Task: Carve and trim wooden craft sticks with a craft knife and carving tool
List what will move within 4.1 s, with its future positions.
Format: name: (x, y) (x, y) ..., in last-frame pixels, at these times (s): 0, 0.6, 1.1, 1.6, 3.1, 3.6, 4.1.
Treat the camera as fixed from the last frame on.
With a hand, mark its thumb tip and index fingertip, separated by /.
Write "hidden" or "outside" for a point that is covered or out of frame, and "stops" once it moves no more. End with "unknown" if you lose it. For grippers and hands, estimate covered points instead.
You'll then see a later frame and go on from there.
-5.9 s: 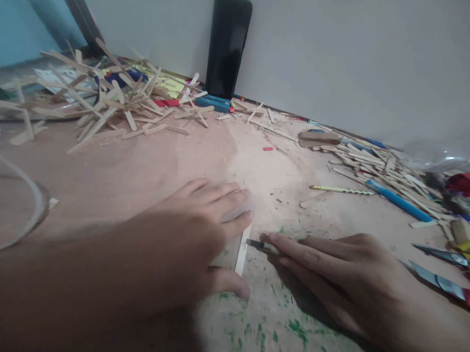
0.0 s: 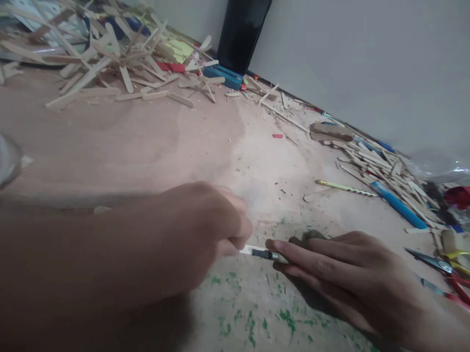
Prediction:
craft knife: (273, 256) (280, 254) (284, 264) (292, 270) hidden hidden (282, 260)
wooden craft stick: (248, 250) (249, 250) (249, 254) (225, 282) (252, 257) hidden hidden
left hand: (224, 240)/(223, 268) (219, 244)/(217, 269) (245, 241)/(270, 246) (238, 245)/(234, 259) (225, 243)/(214, 264) unknown
right hand: (300, 268)/(269, 250) (289, 301)/(272, 253) (299, 303)/(279, 255) (322, 299)/(287, 259) unknown

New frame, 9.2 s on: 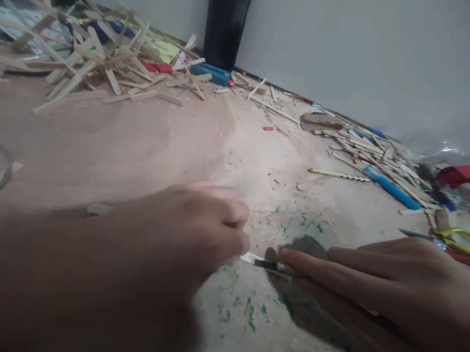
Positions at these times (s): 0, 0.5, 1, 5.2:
craft knife: (279, 267) hidden hidden (271, 275)
wooden craft stick: (251, 259) (249, 258) (250, 257) (246, 283)
left hand: (234, 256)/(242, 256) (212, 240)/(203, 269) (208, 236)/(210, 276) (247, 305)/(242, 263)

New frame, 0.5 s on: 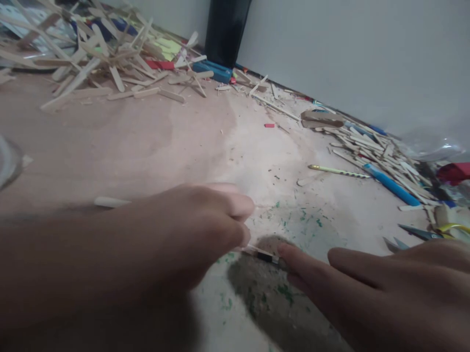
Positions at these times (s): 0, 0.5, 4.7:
wooden craft stick: (250, 250) (251, 249) (247, 274)
left hand: (214, 233)/(205, 260) (210, 229)/(213, 266) (248, 296)/(243, 255)

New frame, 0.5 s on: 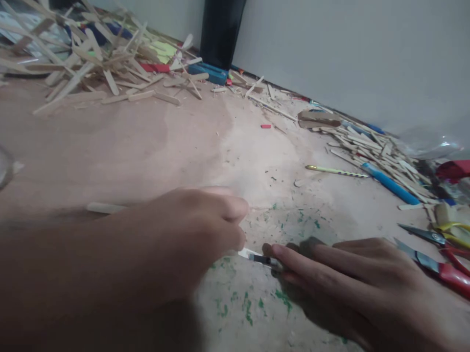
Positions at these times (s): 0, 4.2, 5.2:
wooden craft stick: (248, 253) (244, 279) (243, 279)
left hand: (206, 233)/(208, 272) (245, 301)/(240, 259) (238, 277)/(248, 253)

